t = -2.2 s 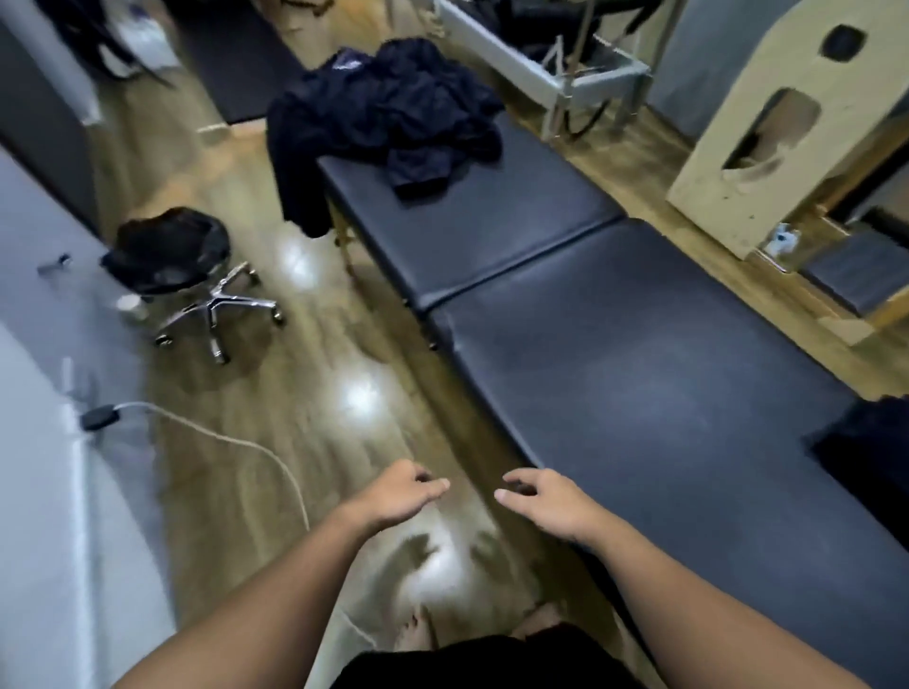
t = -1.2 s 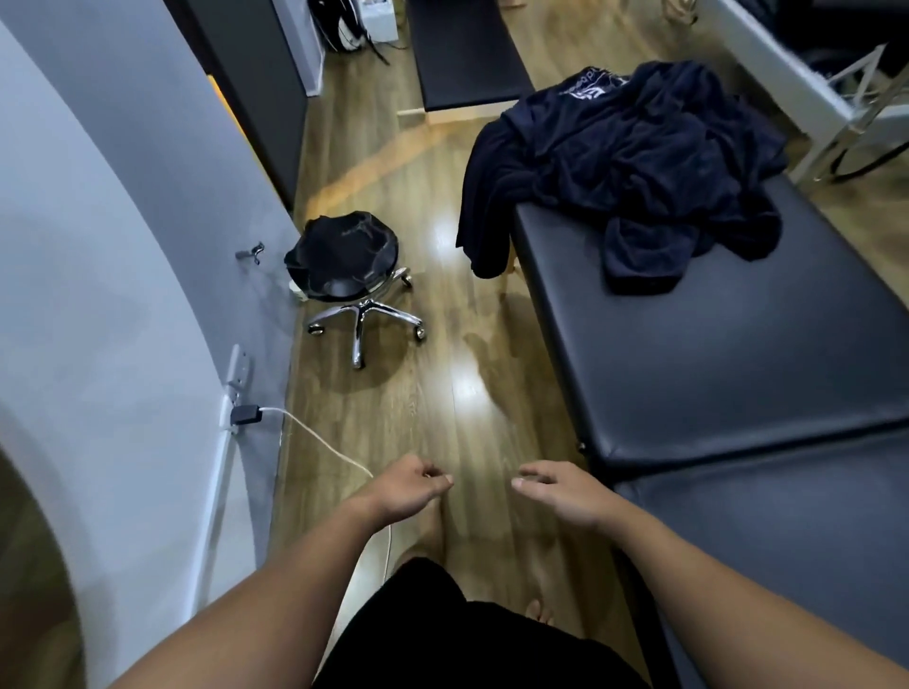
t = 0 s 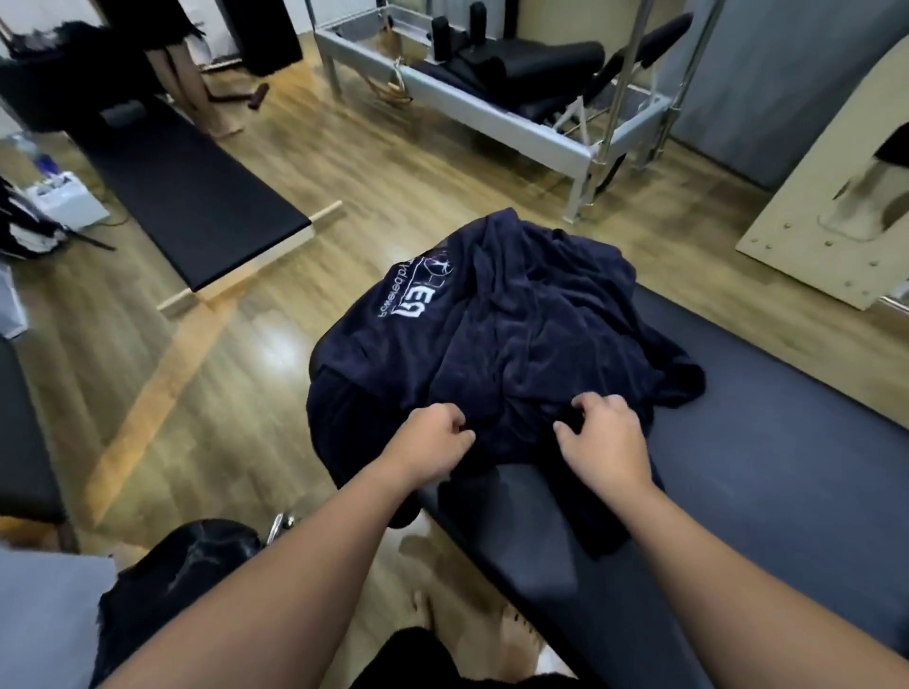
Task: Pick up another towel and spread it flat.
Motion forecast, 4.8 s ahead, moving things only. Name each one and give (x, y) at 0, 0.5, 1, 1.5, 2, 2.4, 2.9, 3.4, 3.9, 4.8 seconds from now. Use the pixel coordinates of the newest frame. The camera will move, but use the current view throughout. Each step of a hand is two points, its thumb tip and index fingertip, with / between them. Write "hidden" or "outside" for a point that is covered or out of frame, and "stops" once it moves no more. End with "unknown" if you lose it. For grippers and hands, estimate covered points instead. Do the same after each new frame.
navy towel with white logo: (497, 348) (492, 341) (507, 340) (601, 429) (635, 444) (669, 473) (774, 543) (828, 597) outside (843, 526)
left hand: (470, 431)/(463, 430) (512, 352)/(504, 291) (585, 411)/(571, 409) (760, 570)/(744, 560) outside (903, 606)/(891, 601) outside outside outside outside
right hand: (556, 425)/(577, 401) (571, 396)/(588, 358) (708, 500)/(732, 474) outside outside outside outside outside outside outside

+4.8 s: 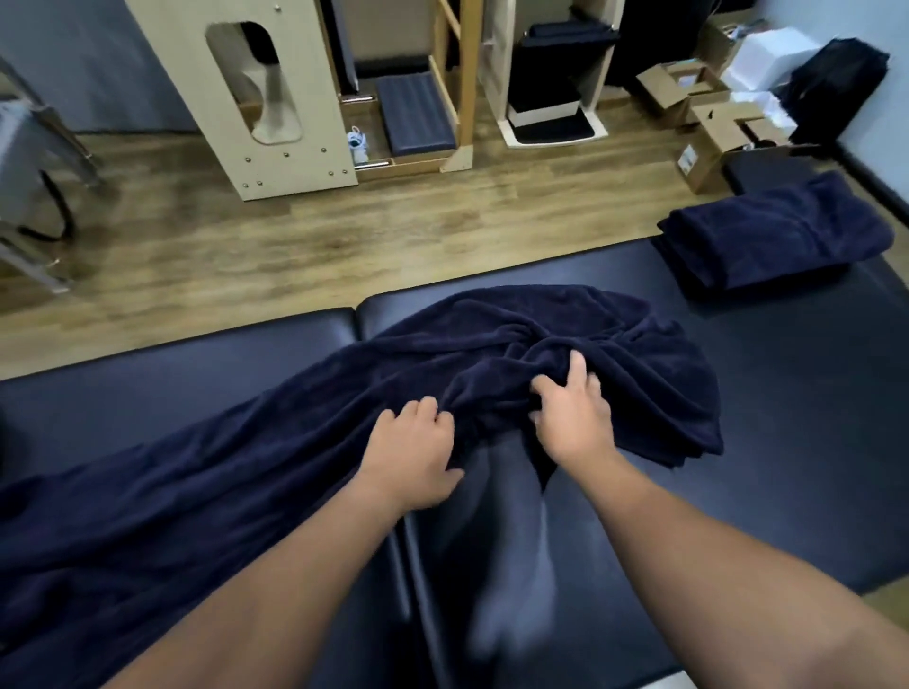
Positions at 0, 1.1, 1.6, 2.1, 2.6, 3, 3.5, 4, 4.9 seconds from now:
navy towel with white logo: (305, 440) (420, 636) (464, 529) (554, 455) (546, 449) (547, 453) (507, 439) (442, 425) (458, 394)
left hand: (451, 460)/(435, 431) outside (667, 454)/(656, 448) (665, 341)/(655, 342) (639, 372)/(618, 335) (627, 362)/(615, 351) (466, 334)/(453, 303) (412, 346)/(401, 354) (490, 368)/(459, 299)
right hand: (535, 410)/(537, 393) (746, 608)/(768, 624) (820, 533)/(828, 525) (807, 487)/(798, 464) (807, 542)/(805, 522) (872, 547)/(877, 537) (637, 364)/(635, 356) (548, 305)/(533, 292) (594, 303)/(599, 278)

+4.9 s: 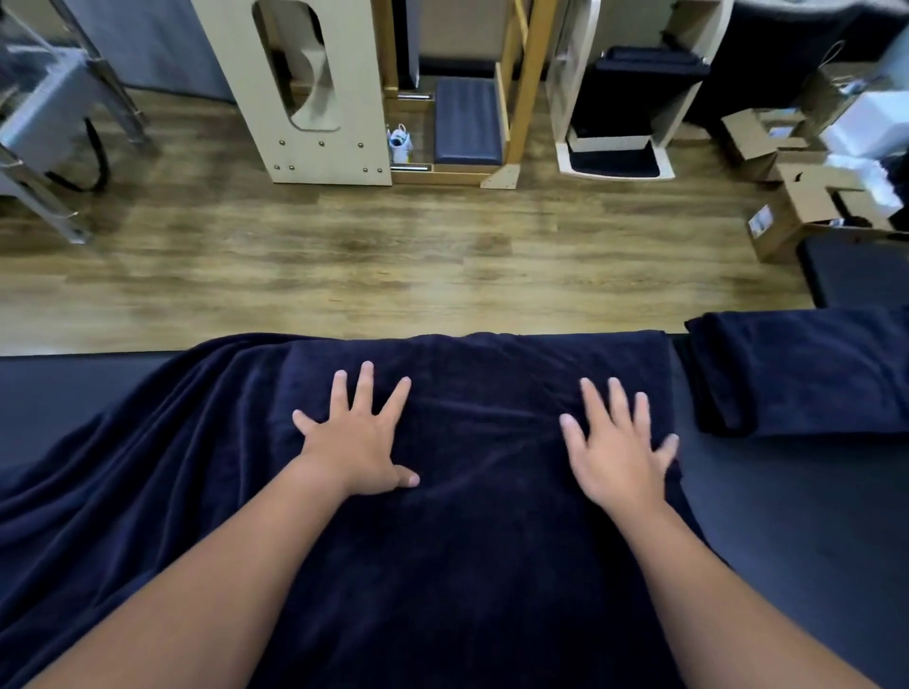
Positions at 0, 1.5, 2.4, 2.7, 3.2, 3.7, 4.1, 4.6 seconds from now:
navy towel with white logo: (369, 497) outside outside outside outside outside outside outside
left hand: (420, 472)/(404, 374) outside outside outside outside outside outside outside
right hand: (574, 414)/(591, 380) outside outside outside outside outside outside (14, 682)/(41, 634)

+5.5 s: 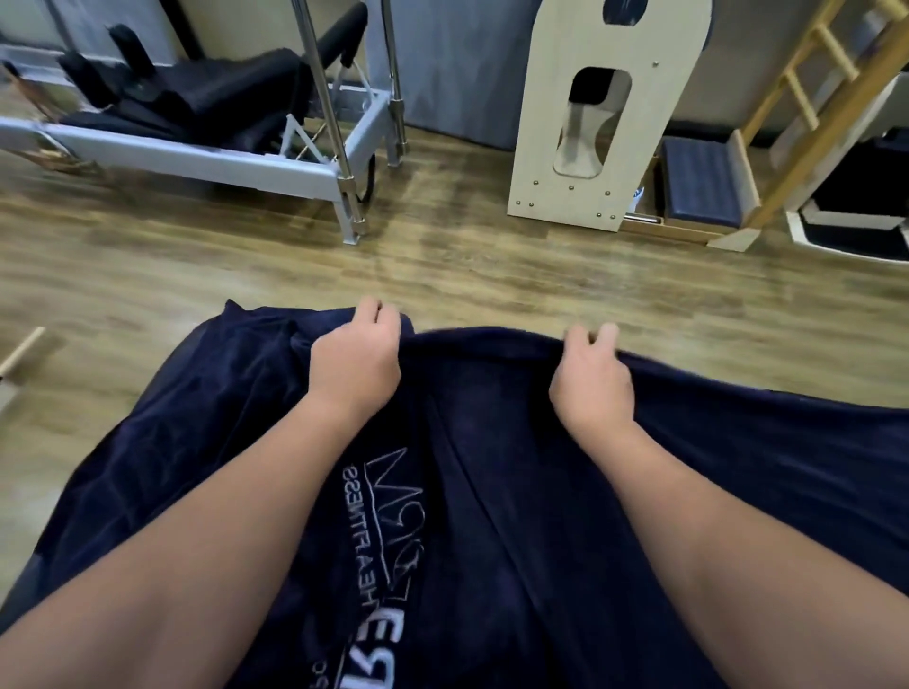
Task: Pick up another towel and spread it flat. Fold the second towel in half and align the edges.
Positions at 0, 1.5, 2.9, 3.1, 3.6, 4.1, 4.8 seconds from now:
navy towel with white logo: (533, 497) (543, 528) (742, 687) outside outside (742, 666) outside
left hand: (377, 354)/(383, 339) (340, 418)/(302, 401) (534, 493)/(530, 490) (519, 511)/(600, 533) (592, 448)/(582, 429) (574, 484)/(598, 447) (722, 525)/(722, 387)
right hand: (577, 371)/(574, 351) (364, 580)/(351, 564) outside outside outside outside outside

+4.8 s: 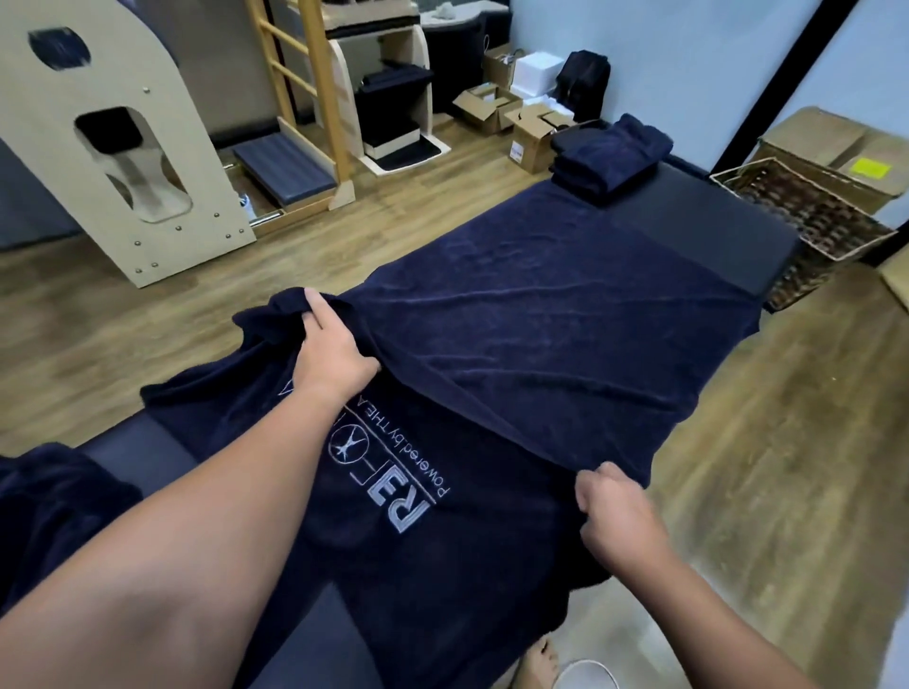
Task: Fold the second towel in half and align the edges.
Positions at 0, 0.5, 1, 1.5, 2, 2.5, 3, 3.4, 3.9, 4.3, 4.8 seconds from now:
navy towel with white logo: (476, 398) (559, 350) (570, 311) (601, 284) (600, 278) (576, 283) (545, 279) (550, 262) (534, 284) (522, 296) (526, 295)
left hand: (378, 359)/(307, 286) (499, 267)/(423, 210) (576, 217)/(503, 179) (618, 199)/(559, 154) (624, 221)/(592, 172) (591, 252)/(564, 245) (551, 219)/(541, 208) (547, 170)/(531, 142) (490, 218)/(480, 215) (416, 248)/(407, 258) (395, 264)/(379, 276)
right hand: (617, 523)/(592, 512) (712, 388)/(685, 377) (740, 327)/(707, 315) (759, 293)/(735, 284) (760, 294)/(737, 287) (693, 265)/(693, 267) (633, 234)/(638, 234) (647, 229)/(652, 222) (577, 210)/(573, 204) (504, 198)/(499, 204) (493, 207)/(485, 208)

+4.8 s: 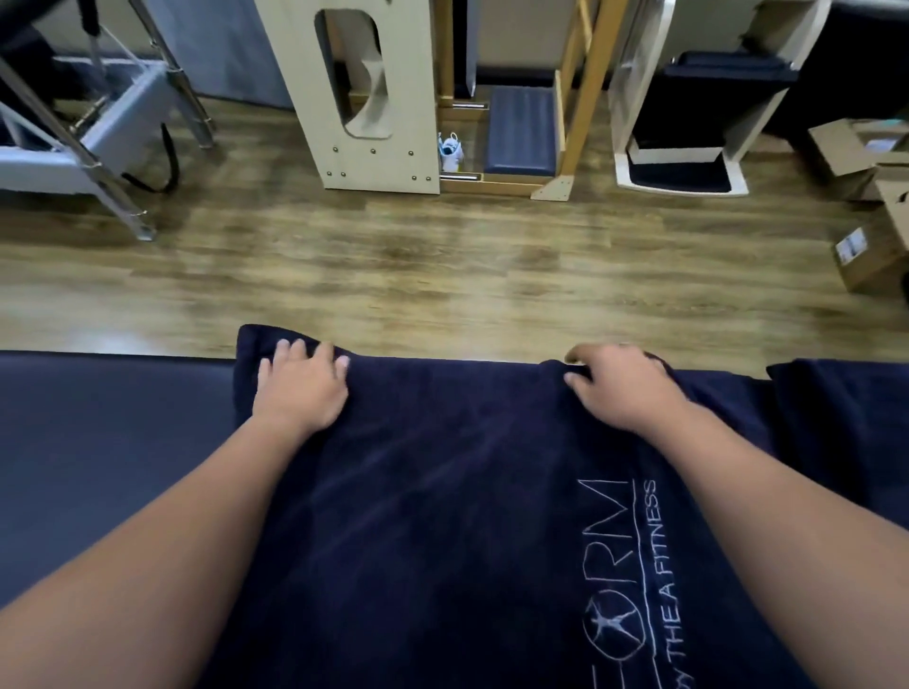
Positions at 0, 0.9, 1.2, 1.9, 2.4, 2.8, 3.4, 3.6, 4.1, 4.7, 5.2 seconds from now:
navy towel with white logo: (483, 561) (476, 577) (502, 602) (490, 683) outside outside (415, 633) (412, 622) (422, 600) (406, 630) outside
left hand: (334, 363)/(320, 360) (245, 406)/(251, 365) (241, 489)/(215, 486) (194, 671)/(184, 679) (53, 684)/(55, 681) (132, 605)/(128, 602) (229, 456)/(200, 465) (179, 438)/(174, 449) (202, 356)/(209, 359) (199, 484)/(158, 505) outside
right hand: (573, 371)/(571, 358) (731, 396)/(755, 398) (508, 514)/(519, 467) outside/(324, 604) outside/(323, 592) outside/(331, 591) (274, 564)/(288, 464) (272, 567)/(288, 462) (275, 563)/(295, 445) (281, 557)/(295, 444) outside

